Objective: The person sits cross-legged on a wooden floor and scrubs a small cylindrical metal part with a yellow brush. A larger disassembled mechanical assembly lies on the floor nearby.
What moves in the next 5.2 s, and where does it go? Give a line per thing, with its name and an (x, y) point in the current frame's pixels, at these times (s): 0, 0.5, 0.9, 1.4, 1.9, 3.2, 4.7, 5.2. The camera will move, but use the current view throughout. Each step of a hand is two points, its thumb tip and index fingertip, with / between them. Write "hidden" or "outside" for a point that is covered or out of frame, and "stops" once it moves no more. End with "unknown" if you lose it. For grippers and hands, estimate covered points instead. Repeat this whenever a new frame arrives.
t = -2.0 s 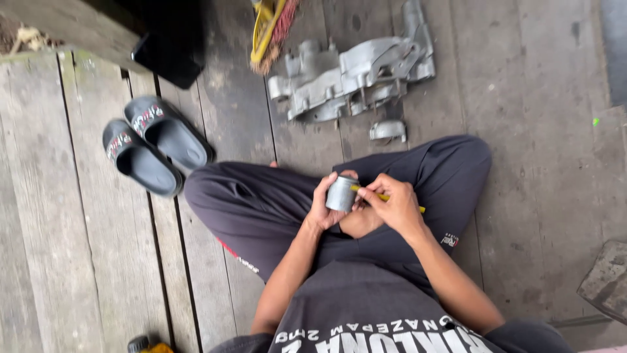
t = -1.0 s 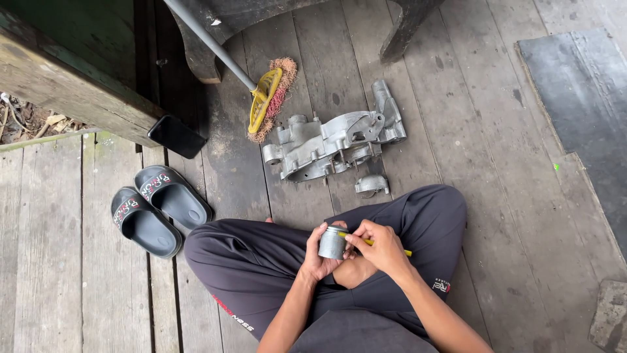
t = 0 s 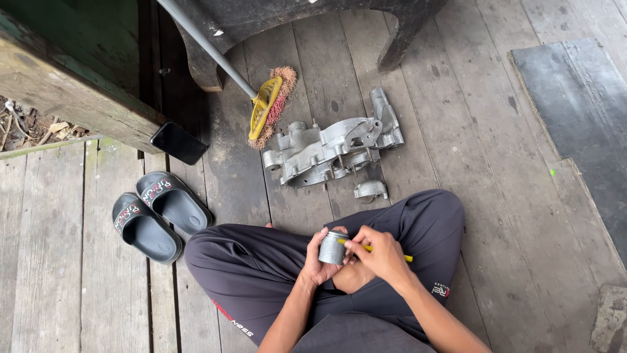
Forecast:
small yellow brush: (371, 249) (369, 248) (360, 263) (360, 262) (363, 260) (362, 265) (367, 252) (370, 254)
right hand: (349, 247)/(354, 245) (346, 250)/(351, 245) (339, 266)/(344, 261) (339, 265)/(347, 263) (342, 263)/(348, 259) (339, 267)/(346, 264) (344, 248)/(352, 250) (347, 250)/(352, 252)

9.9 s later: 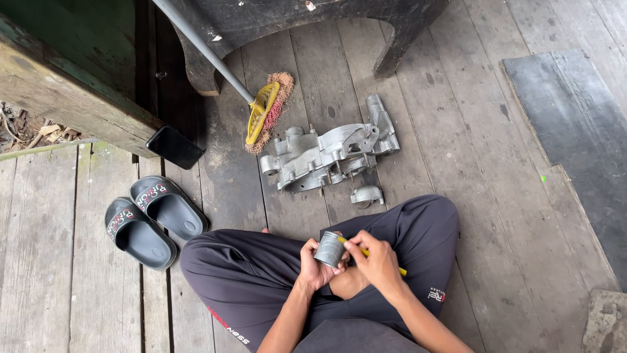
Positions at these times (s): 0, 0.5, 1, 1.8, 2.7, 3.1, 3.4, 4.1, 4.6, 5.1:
small yellow brush: (369, 255) (367, 255) (370, 255) (369, 256) (361, 268) (371, 257) (372, 256) (362, 266) stops
right hand: (348, 246)/(354, 247) (346, 247)/(350, 247) (349, 247)/(352, 248) (349, 247)/(355, 247) (340, 264)/(344, 264) (352, 248)/(357, 249) (351, 248)/(356, 249) (341, 262)/(344, 262) stops

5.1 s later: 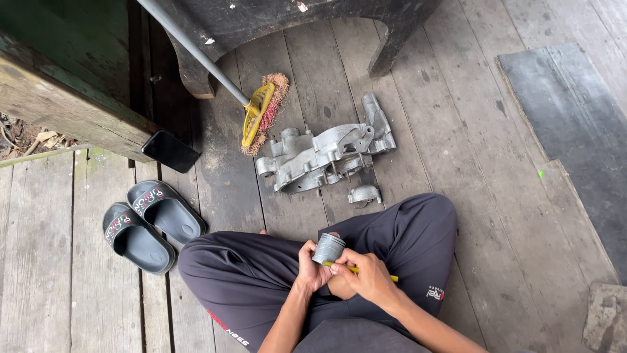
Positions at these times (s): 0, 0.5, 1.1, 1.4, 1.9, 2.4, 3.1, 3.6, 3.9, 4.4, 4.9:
small yellow brush: (358, 271) (357, 271) (359, 265) (365, 258) (365, 256) (365, 254) (363, 251) (369, 255) (362, 257) (369, 255) (364, 260)
right hand: (337, 269)/(342, 267) (334, 268)/(339, 267) (337, 262)/(341, 260) (345, 251)/(350, 251) (346, 249)/(350, 249) (345, 247)/(351, 248) (343, 245)/(349, 245) (352, 250)/(356, 251) (345, 254)/(348, 256) (348, 247)/(349, 246) (346, 253)/(350, 254)

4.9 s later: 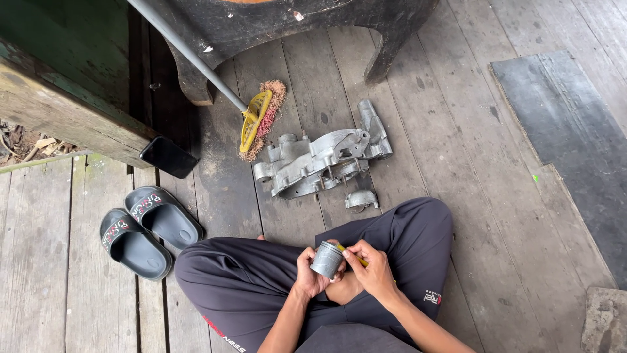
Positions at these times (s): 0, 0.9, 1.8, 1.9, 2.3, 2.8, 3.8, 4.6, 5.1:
small yellow brush: (363, 262) (363, 261) (369, 254) (366, 260) (372, 239) (368, 234) (363, 241) (371, 239) (368, 245)
left hand: (317, 252)/(336, 242) (316, 248)/(336, 236) (316, 251)/(336, 241) (318, 252)/(337, 240) (318, 250)/(339, 241) (322, 245)/(340, 246) (325, 244)/(341, 244) (321, 240)/(337, 240) (318, 238)/(331, 236)
right hand: (345, 255)/(349, 257) (343, 252)/(347, 252) (349, 251)/(353, 250) (344, 261)/(347, 259) (353, 248)/(355, 242) (347, 251)/(352, 245) (335, 263)/(349, 259) (343, 247)/(357, 243) (342, 245)/(355, 247)

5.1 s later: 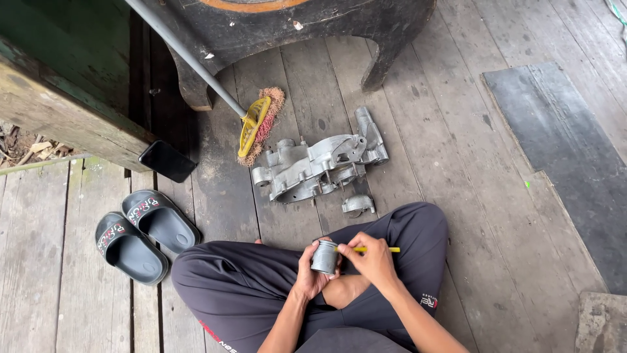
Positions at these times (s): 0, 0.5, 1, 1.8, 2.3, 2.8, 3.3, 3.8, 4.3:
small yellow brush: (365, 249) (363, 255) (357, 267) (358, 266) (360, 255) (363, 255) (362, 255) (369, 253) (355, 257)
left hand: (316, 242)/(329, 240) (321, 245)/(330, 240) (321, 244)/(330, 239) (319, 244)/(330, 239) (320, 247)/(331, 240) (320, 247)/(330, 241) (318, 245)/(331, 240) (327, 251)/(339, 246) (318, 247)/(331, 241)
right hand: (340, 249)/(353, 251) (336, 255)/(349, 256) (334, 267)/(338, 264) (337, 264)/(337, 263) (341, 251)/(342, 249) (343, 251)/(344, 250) (340, 253)/(341, 252) (348, 248)/(352, 247) (335, 250)/(338, 247)

